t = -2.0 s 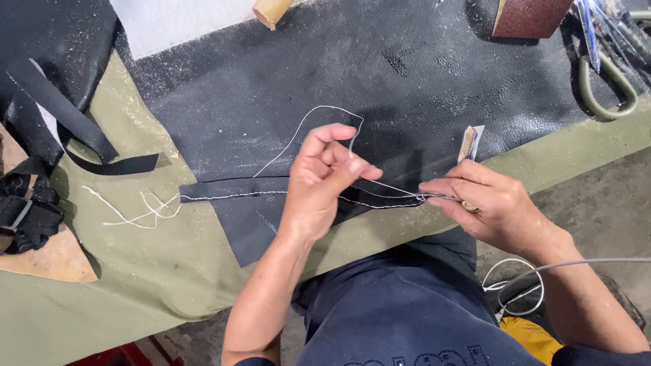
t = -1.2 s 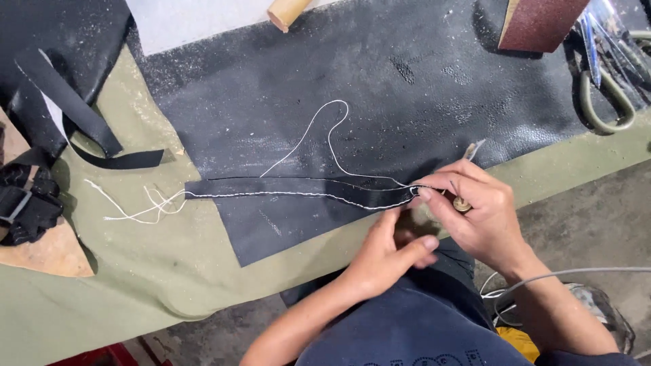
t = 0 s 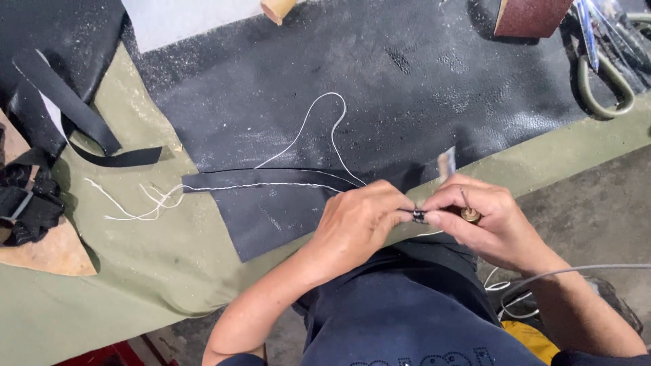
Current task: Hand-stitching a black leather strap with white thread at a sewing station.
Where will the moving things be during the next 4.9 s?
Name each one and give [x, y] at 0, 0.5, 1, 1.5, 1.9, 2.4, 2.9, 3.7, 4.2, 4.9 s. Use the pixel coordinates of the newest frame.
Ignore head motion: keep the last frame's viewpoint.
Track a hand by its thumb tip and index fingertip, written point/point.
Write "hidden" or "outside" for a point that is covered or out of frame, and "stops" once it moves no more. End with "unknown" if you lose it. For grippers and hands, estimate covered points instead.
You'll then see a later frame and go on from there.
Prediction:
black leather strap with white stitching: [331, 183] [322, 176] [308, 175] [304, 178] [332, 183] [332, 172] [318, 197] [350, 168] [345, 165] [340, 174]
white thread: [334, 95] [334, 93] [334, 89] [339, 113] [332, 114] [337, 113] [320, 130] [119, 218] [157, 208] [228, 192]
stitching awl with brass collar: [470, 213] [461, 209] [466, 196] [456, 197] [447, 193] [468, 191] [474, 176] [472, 140] stops
left hand: [408, 212]/[413, 210] [400, 207]/[401, 209] [383, 185]/[378, 197] [376, 192]/[377, 208] [366, 173]/[356, 159] [415, 216]/[417, 216] [327, 212]/[328, 191] [51, 197]/[76, 201] [244, 202]/[248, 172] [212, 219]/[223, 210]
right hand: [428, 218]/[424, 212] [422, 217]/[419, 213] [426, 203]/[426, 206] [418, 200]/[411, 201] [414, 187]/[406, 186] [428, 200]/[428, 208] [434, 184]/[431, 179] [444, 146]/[439, 140] [443, 145]/[445, 138] [443, 143]/[444, 138]

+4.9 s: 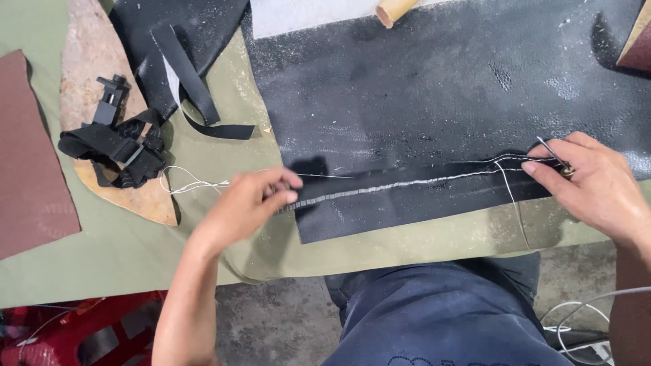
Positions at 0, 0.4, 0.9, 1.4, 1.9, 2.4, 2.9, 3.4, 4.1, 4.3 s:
black leather strap with white stitching: [417, 177] [419, 171] [418, 176] [422, 176] [420, 175] [383, 184] [394, 183] [406, 179] [419, 179] [413, 181]
white thread: [310, 175] [301, 175] [310, 177] [291, 118] [276, 70] [309, 84] stops
stitching awl with brass collar: [566, 168] [565, 167] [565, 167] [567, 166] [563, 159] [579, 171] [586, 142] [529, 172] [516, 177] [484, 196]
left hand: [294, 196]/[302, 190] [294, 180]/[300, 163] [291, 174]/[294, 178] [221, 99]/[217, 94] [57, 22]/[19, 8] [480, 175]/[471, 157] [475, 167]/[470, 144] [491, 185]/[507, 189] [428, 199]/[442, 191] [419, 159]/[433, 143]
right hand: [531, 165]/[532, 160] [530, 164]/[531, 159] [530, 163]/[531, 156] [530, 162]/[534, 155] [530, 164]/[532, 157] [537, 167]/[532, 169] [562, 142]/[578, 114] [546, 182]/[519, 160] [542, 180]/[507, 152] [510, 192]/[474, 167]

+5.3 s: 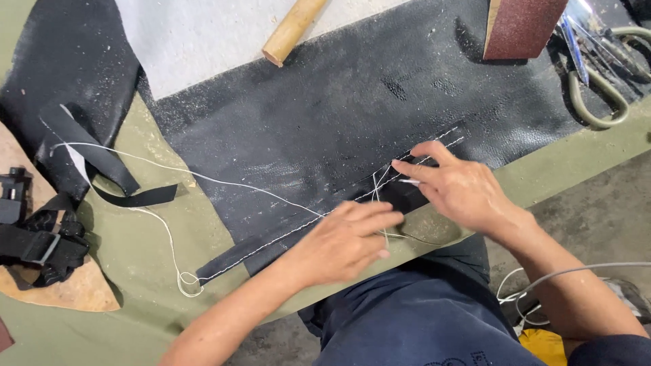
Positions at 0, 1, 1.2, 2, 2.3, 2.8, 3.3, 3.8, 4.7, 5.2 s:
black leather strap with white stitching: [328, 210] [322, 206] [325, 205] [336, 202] [339, 199] [339, 200] [341, 201] [325, 208] [361, 189] [368, 187]
white thread: [234, 184] [245, 182] [245, 182] [245, 193] [247, 192] [239, 199] [240, 199] [230, 190] [235, 150] [254, 151]
stitching awl with brass collar: [413, 182] [424, 145] [425, 145] [426, 145] [428, 146] [408, 139] [407, 136] [407, 134] hidden hidden
left hand: [387, 253]/[377, 252] [389, 223]/[383, 221] [395, 241]/[386, 229] [336, 192]/[343, 197] [328, 194]/[335, 202] [335, 209]/[347, 216] [337, 209]/[345, 216] [292, 201]/[304, 211] [379, 186]/[362, 179] [377, 183]/[373, 183]
right hand: [423, 179]/[401, 172] [408, 161]/[412, 149] [409, 160]/[413, 150] [400, 157]/[423, 154] [401, 156]/[427, 152] [393, 163]/[421, 158] [394, 166]/[416, 156] [397, 167]/[420, 156] [403, 253]/[388, 250] [479, 224]/[481, 216]

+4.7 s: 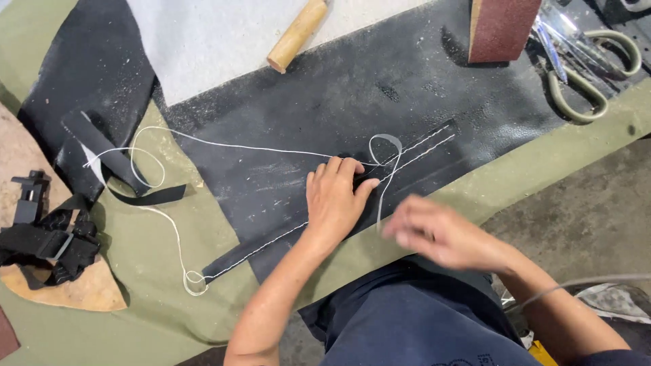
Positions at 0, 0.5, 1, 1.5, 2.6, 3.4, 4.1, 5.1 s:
black leather strap with white stitching: [358, 185] [364, 182] [362, 177] [321, 197] [319, 197] [319, 196] [318, 197] [332, 196]
white thread: [239, 147] [260, 147] [242, 150] [252, 144] stops
stitching awl with brass collar: hidden hidden [420, 184] hidden [438, 146] [405, 183] [413, 183] [411, 175]
left hand: [374, 181]/[358, 175] [372, 178]/[369, 178] [376, 174]/[372, 167] [372, 174]/[385, 173] [371, 171]/[379, 175] [376, 175]/[379, 160] [371, 177]/[372, 149] [380, 182]/[388, 188]
right hand: [398, 239]/[384, 239] [469, 211]/[472, 204] [400, 190]/[405, 190] [401, 176]/[399, 162] [445, 163]/[433, 138] [415, 185]/[392, 156] [410, 179]/[389, 173] [409, 180]/[392, 182]

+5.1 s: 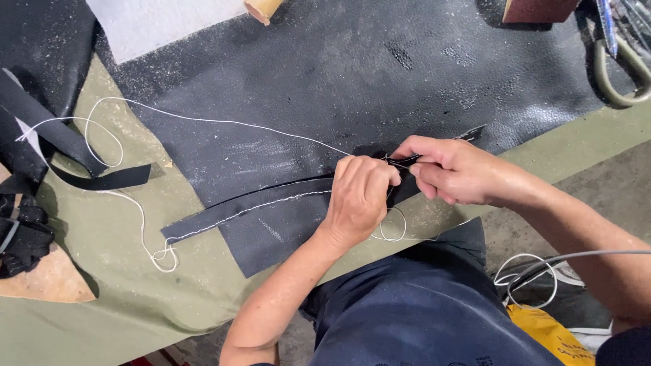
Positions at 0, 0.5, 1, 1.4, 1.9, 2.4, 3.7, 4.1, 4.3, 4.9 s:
black leather strap with white stitching: [328, 185] [331, 185] [314, 191] [328, 192] [306, 197] [301, 195] [351, 200] [354, 210] [363, 212] [364, 206]
white thread: [234, 123] [234, 123] [234, 123] [234, 123] [248, 129] [250, 127] [262, 141] [272, 150] [274, 151] [274, 156]
stitching awl with brass collar: [420, 164] [409, 166] [413, 180] [413, 179] [420, 185] [423, 183] [417, 188] [419, 199] [419, 200] [413, 193]
left hand: [385, 172]/[394, 180] [388, 175]/[393, 189] [398, 185]/[386, 178] [389, 186]/[393, 173] [391, 170]/[406, 145] [394, 159]/[406, 144] [386, 148]/[383, 163] [387, 170]/[403, 164] [392, 177]/[409, 150] [387, 207]/[388, 138]
right hand: [418, 169]/[397, 170] [411, 172]/[396, 177] [423, 186]/[408, 177] [417, 185]/[408, 179] [422, 194]/[414, 187] [426, 192]/[419, 183] [420, 197]/[411, 189] [423, 204]/[412, 203] [423, 205]/[413, 207] [416, 203]/[406, 195]

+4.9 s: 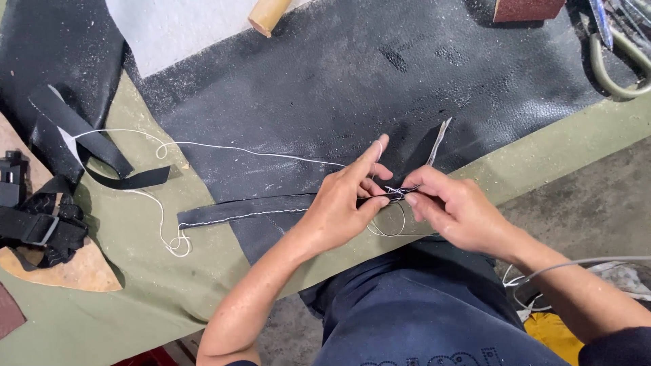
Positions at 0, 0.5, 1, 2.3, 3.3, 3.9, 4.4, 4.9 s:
black leather strap with white stitching: [361, 202] [321, 200] [322, 193] [315, 186] [319, 194] [319, 188] [325, 185] [328, 187]
white thread: [275, 156] [269, 155] [274, 154] [260, 155] [259, 156] [258, 154] [259, 153] [264, 152]
stitching awl with brass collar: [409, 190] [403, 190] [412, 193] [421, 174] [426, 171] [425, 191] stops
left hand: [383, 203]/[381, 137] [386, 199]/[386, 122] [389, 192]/[400, 137] [377, 170]/[361, 105] [386, 172]/[361, 111] [386, 168]/[373, 126] [394, 173]/[385, 133] [398, 175]/[392, 136]
right hand: [413, 200]/[403, 192] [415, 197]/[410, 197] [420, 197]/[414, 194] [427, 182]/[422, 140] [434, 174]/[437, 184] [430, 203]/[429, 206] [424, 201]/[419, 200] [424, 198]/[421, 198]

